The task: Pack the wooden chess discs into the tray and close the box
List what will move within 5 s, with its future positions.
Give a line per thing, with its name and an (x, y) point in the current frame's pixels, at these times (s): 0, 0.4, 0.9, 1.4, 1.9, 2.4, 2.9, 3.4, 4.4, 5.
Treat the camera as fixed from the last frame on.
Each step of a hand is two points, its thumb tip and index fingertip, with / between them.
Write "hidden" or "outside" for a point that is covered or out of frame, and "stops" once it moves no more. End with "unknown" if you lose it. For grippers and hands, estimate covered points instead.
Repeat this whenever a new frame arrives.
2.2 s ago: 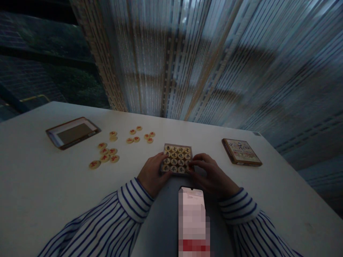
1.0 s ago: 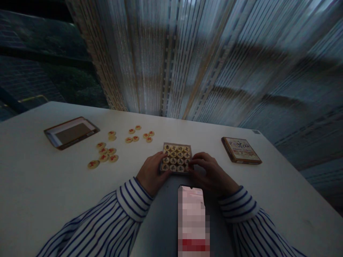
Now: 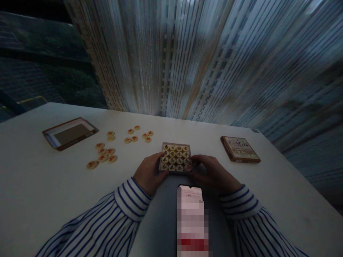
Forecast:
left hand: (165, 171)/(165, 154) (164, 170)/(164, 153) (164, 164)/(163, 154) (158, 167)/(160, 163) (121, 188)/(124, 178) (100, 175)/(103, 166) (110, 163)/(109, 155) (111, 162)/(109, 155) (112, 163)/(111, 156) (107, 160)/(110, 151)
right hand: (192, 173)/(189, 160) (191, 173)/(188, 161) (199, 159)/(198, 163) (198, 156)/(196, 157) (170, 165)/(169, 168) (138, 165)/(138, 169) (132, 164)/(132, 165) (131, 165)/(130, 161) stops

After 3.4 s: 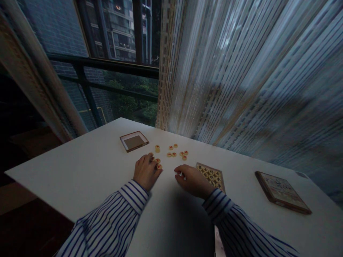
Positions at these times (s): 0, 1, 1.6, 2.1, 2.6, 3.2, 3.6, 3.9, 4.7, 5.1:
wooden chess disc with red character: (159, 166) (160, 168) (160, 163) (164, 167) (181, 179) (201, 182) (211, 180) (213, 181) (211, 186) hidden
left hand: (160, 169)/(158, 163) (161, 170)/(159, 164) (162, 167)/(163, 160) (168, 171)/(166, 164) (184, 186)/(185, 174) (206, 190)/(202, 181) (216, 186)/(212, 176) (217, 186)/(212, 178) (208, 186)/(209, 181) (199, 177)/(200, 175)
right hand: (177, 176)/(174, 172) (177, 178)/(173, 173) (177, 178)/(174, 174) (184, 178)/(179, 172) (194, 186)/(189, 178) (206, 190)/(203, 184) (214, 187)/(212, 179) (218, 187)/(216, 181) (216, 190)/(216, 184) (220, 188)/(219, 183)

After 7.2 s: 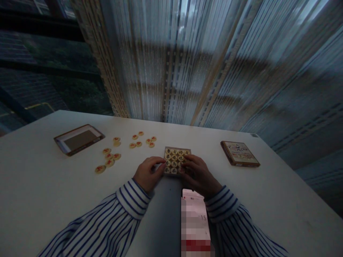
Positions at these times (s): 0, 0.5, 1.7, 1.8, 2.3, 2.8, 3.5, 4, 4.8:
left hand: (164, 164)/(166, 162) (164, 164)/(165, 162) (166, 170)/(164, 160) (165, 173)/(163, 158) (163, 175)/(164, 157) stops
right hand: (182, 173)/(182, 167) (182, 172)/(180, 165) (192, 169)/(190, 156) (191, 171)/(190, 157) (190, 177)/(188, 159) (190, 173)/(187, 167) (190, 173)/(188, 166) (190, 169)/(188, 162) (189, 169)/(190, 159)

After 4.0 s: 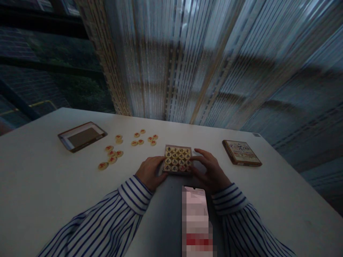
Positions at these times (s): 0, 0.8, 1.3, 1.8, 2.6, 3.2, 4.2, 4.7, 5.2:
wooden chess disc with red character: (103, 166) (103, 166) (103, 166) (103, 166) (104, 166) (103, 164) (101, 166) (126, 164) (151, 153)
left hand: (164, 173)/(167, 158) (165, 172)/(163, 158) (150, 175)/(151, 177) (119, 174)/(121, 177) (102, 169)/(103, 160) (100, 167)/(101, 159) (102, 170)/(103, 161) (129, 171)/(128, 159) (155, 160)/(155, 148)
right hand: (191, 167)/(190, 160) (191, 167)/(191, 157) (187, 163)/(185, 163) (156, 169)/(154, 170) (127, 176)/(124, 171) (126, 178)/(123, 172) (136, 178)/(132, 169) (153, 167)/(149, 159) (164, 160)/(159, 154)

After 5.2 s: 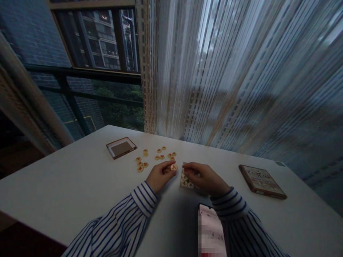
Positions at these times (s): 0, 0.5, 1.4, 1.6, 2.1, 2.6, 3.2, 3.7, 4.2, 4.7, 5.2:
wooden chess disc with red character: (174, 167) (179, 166) (182, 169) (182, 168) (183, 170) (187, 170) hidden hidden hidden hidden hidden
left hand: (178, 173)/(177, 163) (183, 170)/(182, 161) (182, 166)/(181, 165) (182, 167)/(180, 167) (183, 168)/(181, 168) (179, 164)/(178, 167) (179, 167)/(178, 169) stops
right hand: (185, 174)/(181, 169) (189, 170)/(184, 167) (185, 172)/(182, 167) (183, 172)/(181, 167) (182, 173)/(182, 169) (189, 173)/(187, 169) (193, 181)/(193, 182) (192, 184)/(193, 185) stops

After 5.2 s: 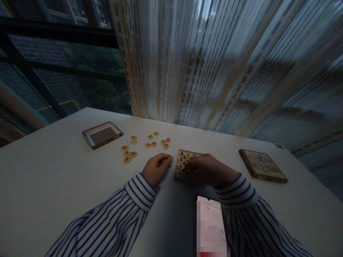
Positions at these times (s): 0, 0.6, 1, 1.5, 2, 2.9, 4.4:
left hand: (173, 158)/(173, 160) (173, 159)/(173, 160) (173, 159)/(173, 160) (173, 163)/(173, 164) (173, 163)/(173, 164) (161, 172)/(162, 171) (134, 157)/(138, 153)
right hand: (188, 174)/(189, 174) (190, 175)/(189, 176) (189, 169)/(191, 171) (190, 158)/(191, 162) (189, 157)/(189, 160) (178, 158)/(175, 157) (157, 162)/(156, 162)

